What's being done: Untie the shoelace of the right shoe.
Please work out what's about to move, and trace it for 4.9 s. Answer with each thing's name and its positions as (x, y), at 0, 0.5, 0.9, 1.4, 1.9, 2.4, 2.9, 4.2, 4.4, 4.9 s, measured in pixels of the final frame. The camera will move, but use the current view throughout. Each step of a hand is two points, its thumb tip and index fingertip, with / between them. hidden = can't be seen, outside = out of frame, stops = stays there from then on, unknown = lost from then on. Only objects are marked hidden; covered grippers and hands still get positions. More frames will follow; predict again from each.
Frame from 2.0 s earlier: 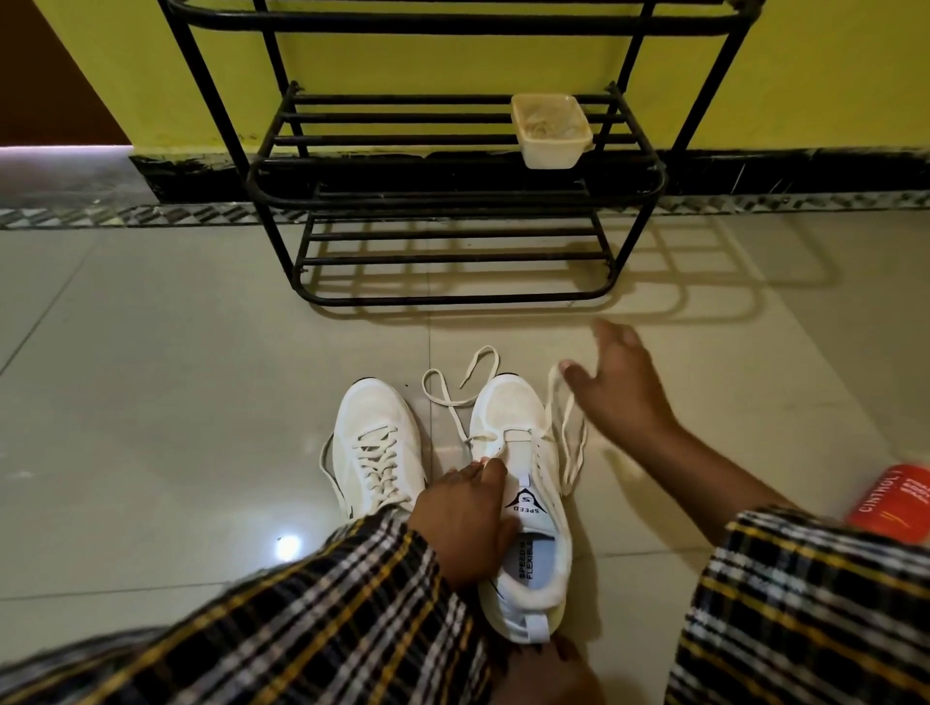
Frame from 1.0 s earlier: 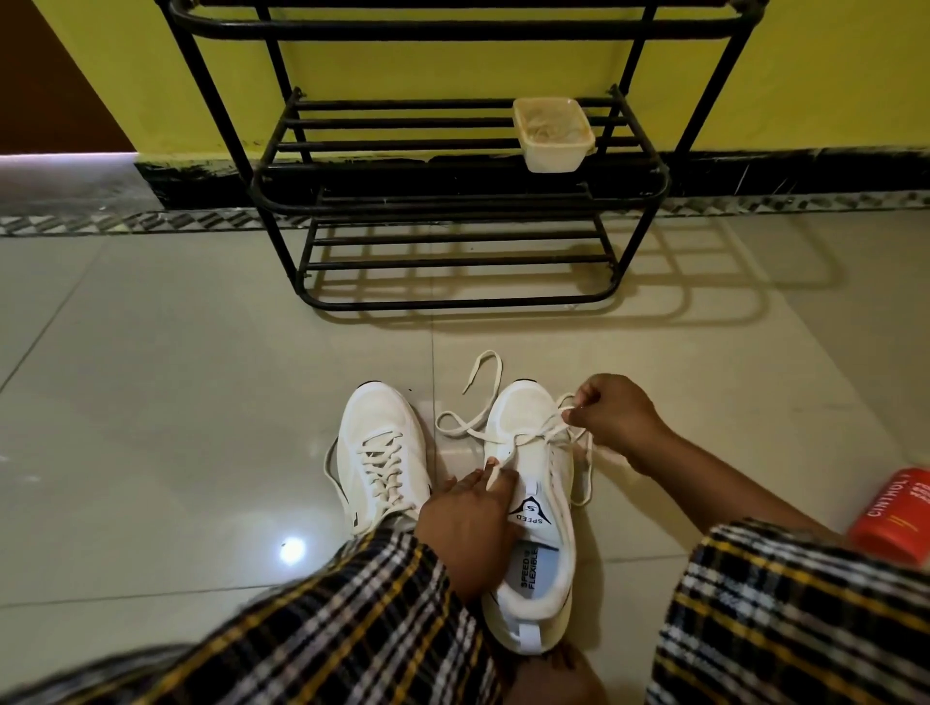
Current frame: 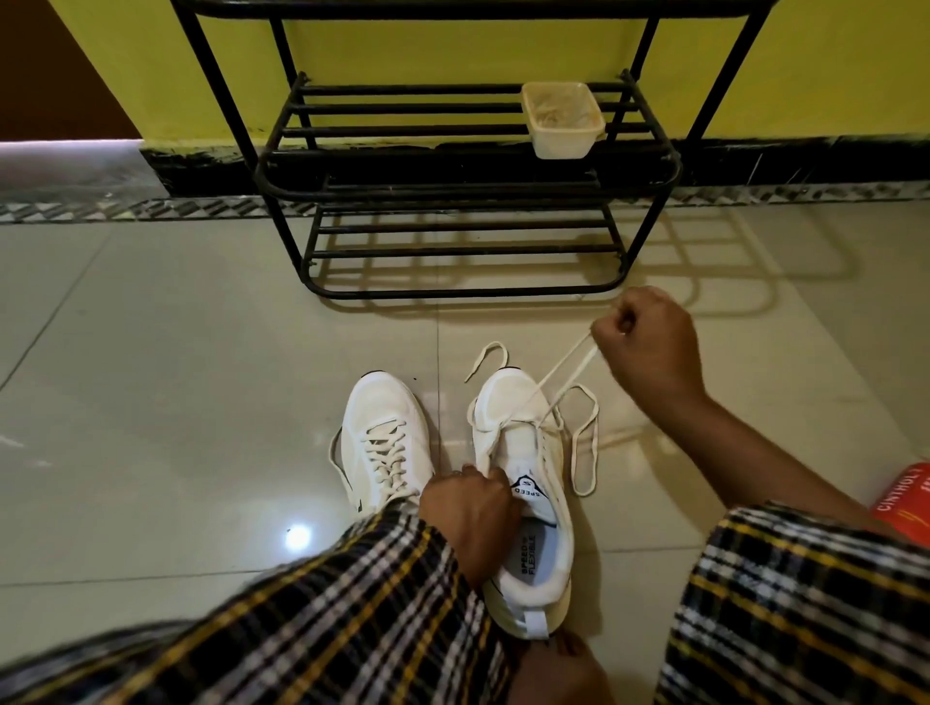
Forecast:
white shoelace: (555, 403) (510, 428) (509, 424) (579, 424) (590, 415) (582, 427) (567, 450) (578, 441) (570, 443) (580, 419)
left hand: (514, 486)/(492, 477) (522, 512)/(502, 472) (527, 519)/(517, 497) (523, 530)/(517, 501) (518, 510)/(514, 493) (514, 531)/(509, 493) (516, 530)/(514, 497) (529, 495)/(531, 445) (510, 539)/(510, 496) (505, 541)/(503, 498)
right hand: (605, 320)/(612, 332) (512, 423)/(514, 411) (525, 406)/(527, 403) (612, 390)/(620, 390) (520, 421)/(520, 417) (618, 405)/(632, 408) (532, 412)/(525, 397) (542, 397)/(546, 402) (535, 442)/(551, 443) (552, 371)/(560, 395)

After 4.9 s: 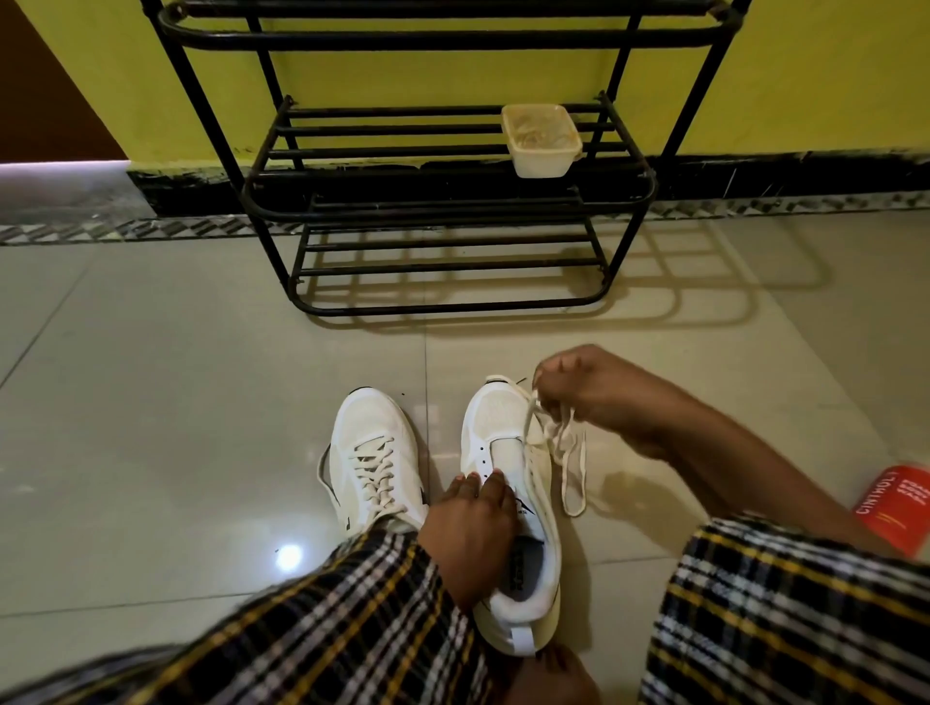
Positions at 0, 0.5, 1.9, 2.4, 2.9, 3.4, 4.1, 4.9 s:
white shoelace: (562, 433) (575, 423) (559, 290) (524, 445) (497, 443) (494, 471) (584, 471) (634, 472)
left hand: (495, 556)/(492, 513) (495, 556)/(494, 516) (507, 508)/(510, 464) (499, 545)/(494, 524) (500, 556)/(491, 535) (518, 533)/(506, 511) (497, 558)/(495, 521) (500, 557)/(497, 510)
right hand: (535, 386)/(542, 409) (540, 324)/(522, 320) (569, 244)/(549, 243) (499, 452)/(518, 405) (510, 452)/(501, 437) (484, 452)/(488, 464) (567, 434)/(567, 419) unknown

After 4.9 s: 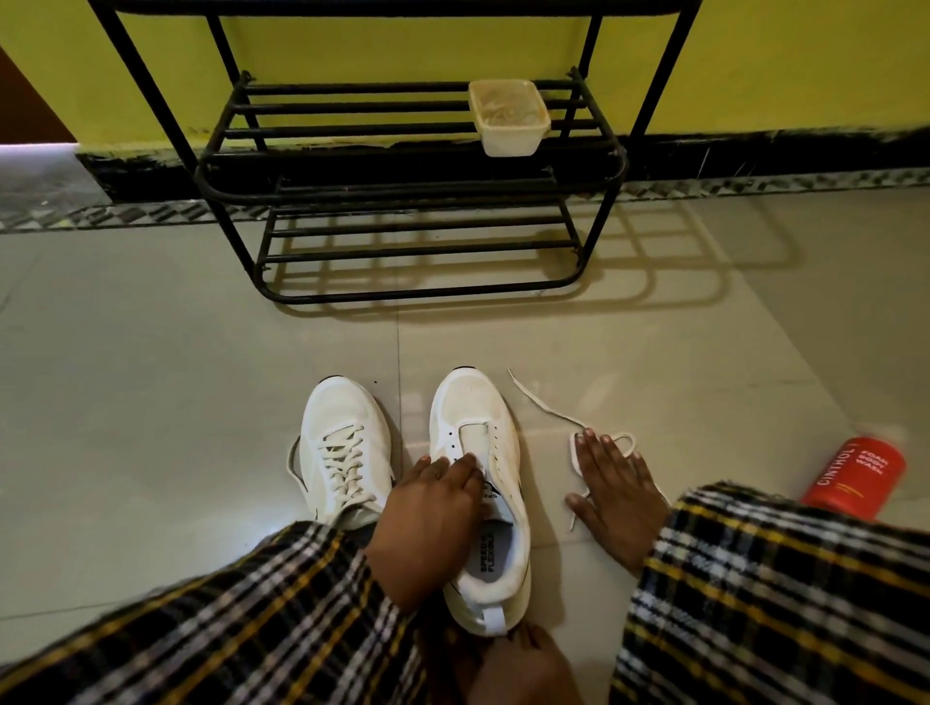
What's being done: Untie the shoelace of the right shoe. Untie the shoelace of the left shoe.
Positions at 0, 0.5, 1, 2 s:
white sneaker: (485, 494) (481, 500) (491, 470) (508, 418)
white sneaker: (346, 462) (346, 462) (362, 492) (402, 492)
white shoelace: (603, 451) (630, 451) stops
left hand: (472, 540)/(468, 494) (457, 475)/(440, 426) (388, 531)/(355, 512) (386, 484)/(376, 502)

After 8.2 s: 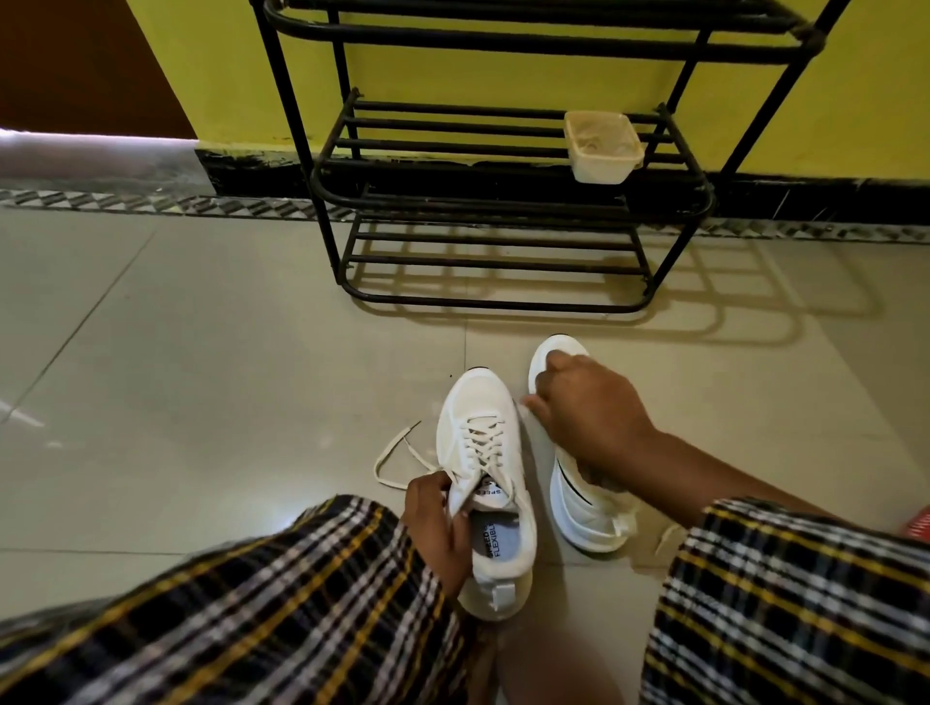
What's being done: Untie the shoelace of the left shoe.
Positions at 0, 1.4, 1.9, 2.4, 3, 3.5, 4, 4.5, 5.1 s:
white shoelace: (481, 451) (477, 439) (494, 451) (475, 443) (501, 448) (498, 451) (481, 459) (484, 449) (478, 455)
right hand: (521, 385)/(537, 382) (512, 513)/(506, 495) (533, 414)/(539, 381) (497, 471)/(508, 482) (549, 403)/(565, 405) (509, 468)/(529, 473) (501, 481)/(485, 459) (524, 494)/(499, 481) (480, 472)/(487, 461)

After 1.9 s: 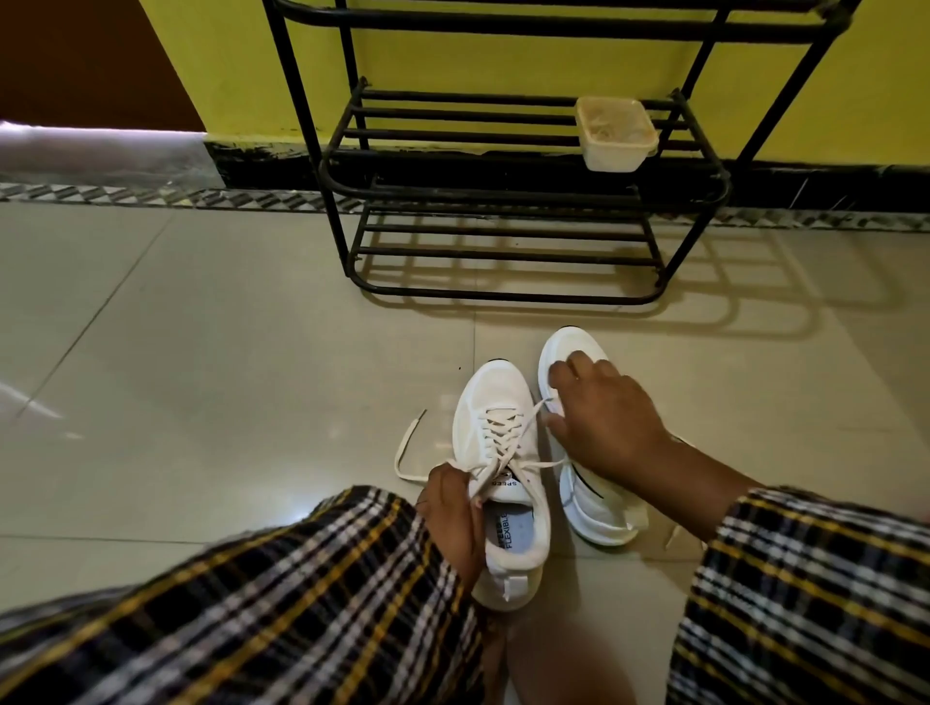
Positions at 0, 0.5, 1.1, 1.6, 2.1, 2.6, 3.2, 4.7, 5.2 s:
white shoelace: (503, 443) (484, 435) (510, 441) (508, 443) (490, 451) (493, 442) (487, 448) (499, 447) (487, 456)
left hand: (478, 483)/(472, 483) (472, 467)/(471, 452) (496, 484)/(484, 473) (484, 453)/(475, 424) (475, 453)/(468, 438) (480, 458)/(470, 435) (487, 470)/(476, 441) (504, 463)/(482, 437) (493, 484)/(488, 436)
right hand: (543, 407)/(549, 373) (507, 463)/(517, 475) (559, 396)/(575, 398) (518, 460)/(539, 466) (510, 473)/(494, 452) (534, 487)/(508, 474) (489, 464)/(496, 453) (533, 408)/(520, 396) (521, 508)/(514, 480)

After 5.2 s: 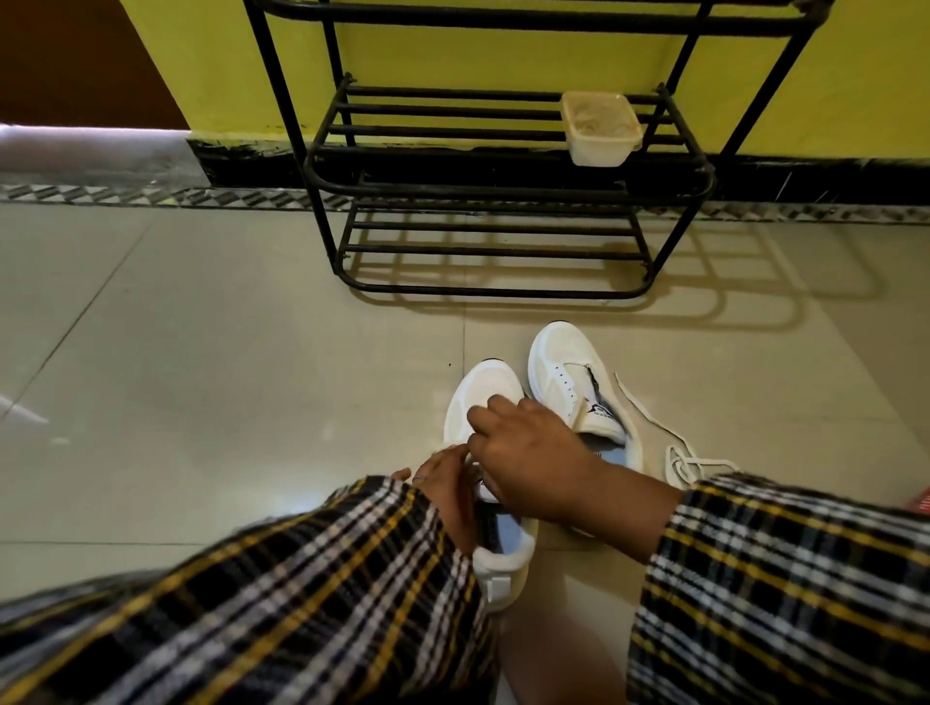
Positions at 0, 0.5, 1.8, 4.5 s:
white shoelace: (477, 451) (477, 454) (493, 433) (494, 434)
left hand: (482, 477)/(478, 431) (492, 478)/(472, 433) (496, 483)/(472, 430) (479, 462)/(488, 463)
right hand: (511, 501)/(504, 473) (515, 496)/(508, 475) (501, 499)/(483, 501) (500, 459)/(521, 461)

